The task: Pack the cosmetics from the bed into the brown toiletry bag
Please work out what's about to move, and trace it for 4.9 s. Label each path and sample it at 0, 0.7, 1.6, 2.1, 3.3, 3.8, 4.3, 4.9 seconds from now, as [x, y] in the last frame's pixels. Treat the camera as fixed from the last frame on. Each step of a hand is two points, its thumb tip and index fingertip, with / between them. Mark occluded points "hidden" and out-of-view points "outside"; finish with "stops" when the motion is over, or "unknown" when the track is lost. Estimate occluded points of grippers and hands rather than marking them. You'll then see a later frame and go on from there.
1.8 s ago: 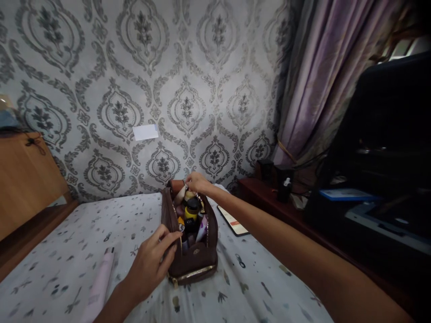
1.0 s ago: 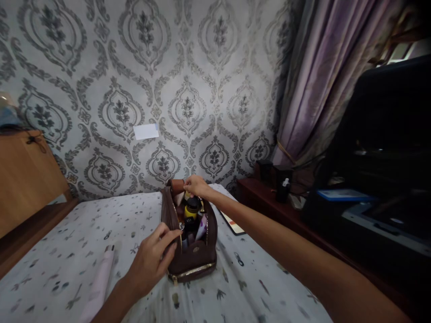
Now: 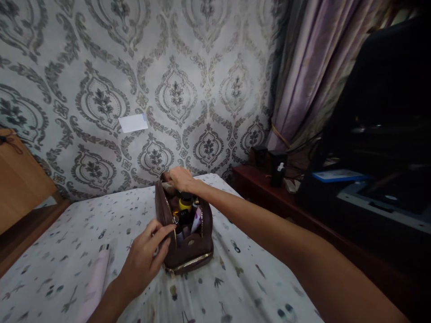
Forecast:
pink tube with silver cap: [96, 281] [96, 281] [96, 281] [96, 281] [96, 281] [96, 281] [105, 278] [122, 263]
left hand: [167, 238]/[178, 225] [167, 238]/[178, 225] [168, 238]/[179, 226] [167, 239]/[178, 225] [135, 235]/[147, 225] [101, 260]/[93, 254] [111, 266]/[110, 251] [115, 245]/[118, 238]
right hand: [171, 182]/[170, 184] [171, 196]/[167, 193] [173, 183]/[172, 184] [167, 184]/[174, 187] [140, 234]/[135, 233] [109, 294]/[99, 294] [114, 290]/[114, 280] [121, 290]/[128, 290]

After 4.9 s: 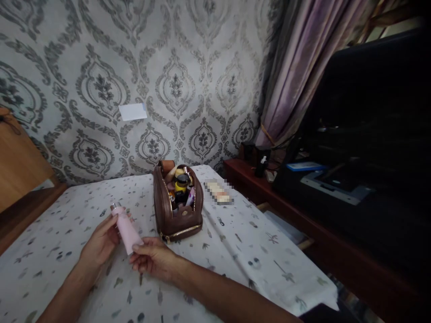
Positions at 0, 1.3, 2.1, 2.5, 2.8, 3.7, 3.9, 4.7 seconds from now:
left hand: [121, 216]/[124, 210] [114, 221]/[114, 219] [110, 219]/[116, 214] stops
right hand: [130, 246]/[134, 248] [141, 229]/[137, 243] [129, 249]/[133, 239] [130, 251]/[133, 242] [129, 251]/[131, 247] [131, 248]/[135, 243] [132, 245]/[136, 242] [144, 230]/[140, 244]

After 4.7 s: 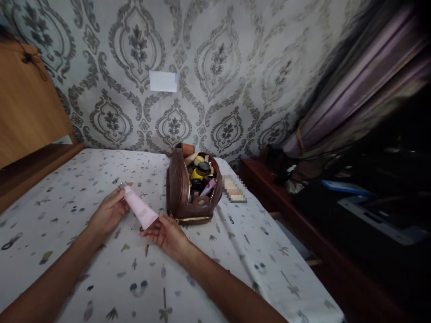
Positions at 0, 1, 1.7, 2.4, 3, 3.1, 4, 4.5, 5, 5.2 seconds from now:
pink tube with silver cap: [139, 207] [139, 205] [136, 204] [139, 207] [139, 207] [139, 207] [139, 210] [143, 220] [181, 220] [194, 217]
left hand: [129, 189]/[131, 185] [124, 185]/[130, 183] [124, 187]/[128, 184] [126, 188]/[131, 183] [127, 189]/[132, 182] [127, 189]/[132, 182] [129, 190]/[132, 183] [142, 191]/[142, 185] [180, 224]/[195, 211] [199, 252]/[222, 246]
right hand: [157, 207]/[151, 220] [155, 211]/[152, 216] [148, 219]/[147, 216] [142, 228]/[145, 214] [144, 227]/[145, 214] [143, 227]/[145, 214] [140, 232]/[145, 215] [139, 238]/[141, 224] [160, 236]/[159, 214] [191, 249]/[180, 212]

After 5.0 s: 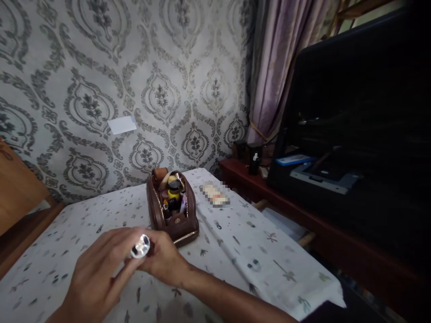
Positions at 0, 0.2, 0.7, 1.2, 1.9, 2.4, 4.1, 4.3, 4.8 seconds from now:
pink tube with silver cap: [138, 249] [140, 242] [171, 247] [186, 221] [194, 191] [177, 181] hidden [161, 191] [160, 193]
left hand: [135, 252]/[144, 235] [148, 272]/[166, 259] [189, 293]/[198, 286] [195, 259]/[208, 251] [164, 234]/[175, 225] [158, 230]/[166, 222] [152, 244]/[164, 235] stops
right hand: [116, 271]/[123, 251] [133, 273]/[133, 242] [182, 243]/[169, 234] [196, 221]/[185, 211] [198, 192]/[188, 183] [176, 178]/[176, 173] unknown

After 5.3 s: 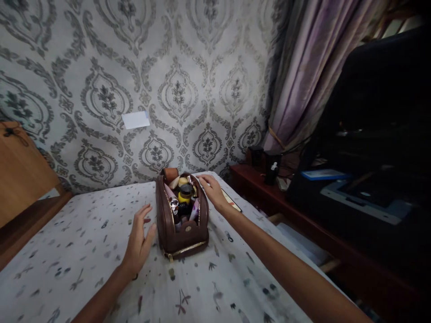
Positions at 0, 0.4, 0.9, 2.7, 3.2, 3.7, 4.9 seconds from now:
left hand: [152, 223]/[152, 208] [149, 199]/[152, 193] [156, 201]/[158, 193] unknown
right hand: [199, 178]/[195, 178] [191, 175]/[185, 176] [183, 180]/[180, 177] [174, 168]/[175, 171] unknown

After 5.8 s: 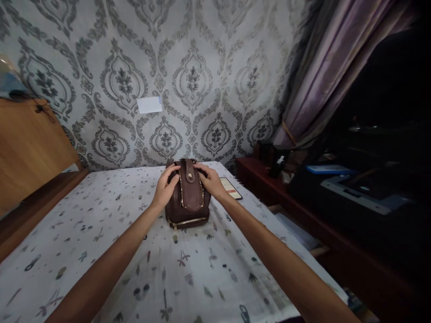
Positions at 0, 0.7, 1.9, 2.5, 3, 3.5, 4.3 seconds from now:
left hand: [178, 175]/[181, 167] [188, 191]/[184, 175] [169, 160]/[172, 164] [177, 166]/[181, 160] [177, 163]/[182, 160] [176, 161]/[182, 158] [178, 160]/[179, 157]
right hand: [197, 172]/[191, 166] [198, 177]/[196, 167] [193, 163]/[191, 158] [195, 164]/[191, 159] [191, 164]/[188, 159] stops

